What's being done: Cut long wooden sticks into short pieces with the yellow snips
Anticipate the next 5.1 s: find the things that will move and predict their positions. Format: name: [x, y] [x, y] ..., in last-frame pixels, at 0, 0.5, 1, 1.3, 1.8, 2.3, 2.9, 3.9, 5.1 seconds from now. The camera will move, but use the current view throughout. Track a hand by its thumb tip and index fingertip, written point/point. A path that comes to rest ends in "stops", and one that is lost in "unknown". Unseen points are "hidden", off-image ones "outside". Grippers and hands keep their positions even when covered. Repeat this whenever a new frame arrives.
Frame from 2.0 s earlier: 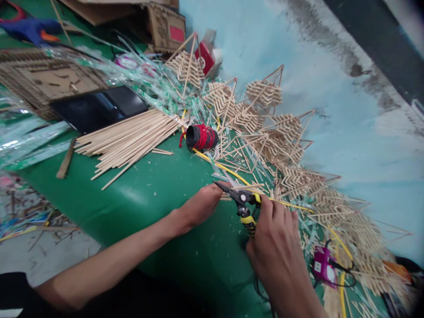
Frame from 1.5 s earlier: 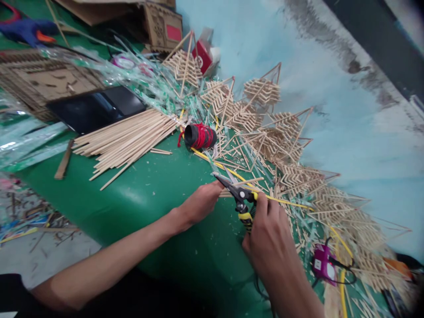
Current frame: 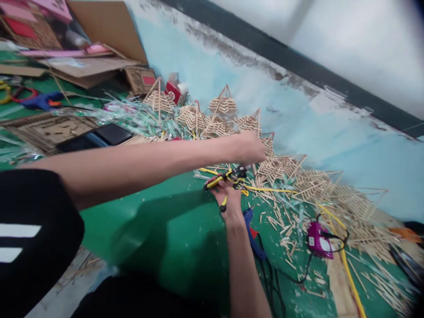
yellow and black snips: [229, 178] [225, 178] [219, 177] [222, 180] [222, 189] [227, 195] [227, 195] [229, 200] [221, 196]
bundle of short wooden sticks: hidden hidden hidden hidden [170, 143] [143, 159] [136, 151] [187, 172] [189, 174]
long wooden stick: hidden hidden hidden hidden hidden hidden [141, 182] [193, 169] [199, 164]
right hand: [220, 174]/[216, 173] [220, 168]/[214, 167] [215, 168]/[209, 168] [217, 165]/[212, 165] [211, 192]/[209, 187] [213, 199]/[211, 189] [214, 200]/[212, 188] [210, 203]/[215, 192] [221, 210]/[225, 189]

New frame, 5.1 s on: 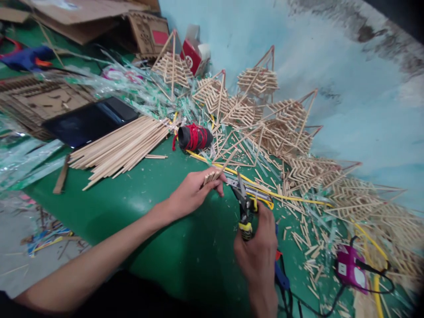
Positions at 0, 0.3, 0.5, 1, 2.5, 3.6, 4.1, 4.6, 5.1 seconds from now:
yellow and black snips: [246, 208] [244, 204] [241, 203] [240, 199] [254, 202] [242, 202] [246, 205] [245, 207] [246, 204]
bundle of short wooden sticks: [209, 179] [216, 195] [216, 201] [217, 201] [222, 197] [220, 204] [224, 205] [222, 208] [223, 205]
long wooden stick: [224, 167] [235, 179] [236, 187] [236, 183] [242, 181] [241, 187] [245, 189] [244, 195] [244, 190]
left hand: [225, 180]/[225, 185] [219, 192]/[232, 190] [217, 197]/[231, 191] [216, 197]/[233, 185] [215, 201]/[231, 200] [214, 207]/[248, 192] [214, 208]/[241, 202] [215, 209]/[245, 199] [215, 208]/[245, 199]
right hand: [244, 226]/[252, 200] [257, 229]/[260, 195] [261, 234]/[257, 194] [259, 237]/[253, 184] [265, 230]/[264, 185] [264, 238]/[252, 183] [262, 228]/[256, 190] [257, 229]/[253, 194] [264, 230]/[257, 191]

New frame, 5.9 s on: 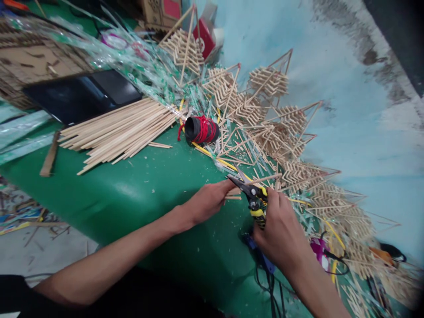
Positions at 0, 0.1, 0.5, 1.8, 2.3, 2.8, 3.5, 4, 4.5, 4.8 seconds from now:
yellow and black snips: [254, 196] [253, 197] [236, 195] [271, 190] [252, 200] [268, 193] [231, 195] [235, 201] [235, 201] [229, 190]
bundle of short wooden sticks: [232, 193] [232, 193] [232, 191] hidden hidden [343, 173] [185, 162] [186, 164] [190, 168] [192, 166]
left hand: [223, 196]/[239, 189] [222, 197]/[239, 188] [199, 189]/[217, 184] [292, 176]/[303, 183] unknown
right hand: [259, 218]/[258, 193] [257, 220]/[253, 194] [227, 214]/[226, 215] [252, 174]/[247, 170] [253, 163]/[243, 158] [255, 175]/[244, 170] [218, 196]/[239, 183] [206, 215]/[201, 208] [268, 183]/[273, 174] [220, 206]/[217, 203]

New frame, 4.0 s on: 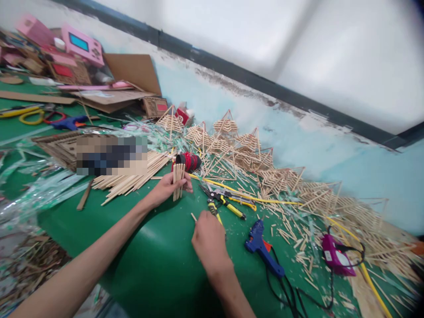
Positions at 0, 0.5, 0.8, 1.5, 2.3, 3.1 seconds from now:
yellow and black snips: [219, 200] [219, 200] [217, 198] [216, 195] [217, 182] [217, 182]
bundle of short wooden sticks: [178, 181] [181, 182] [182, 181] [178, 177] [193, 187] [189, 185]
left hand: [187, 180]/[190, 180] [191, 183]/[191, 185] [192, 184]/[191, 187] [187, 179]/[187, 183] [202, 191]/[201, 200] [200, 190]/[198, 200]
right hand: [204, 226]/[199, 222] [243, 183]/[246, 178] [215, 218]/[212, 217] [226, 212]/[219, 207] [210, 196]/[208, 188] [222, 181]/[216, 187]

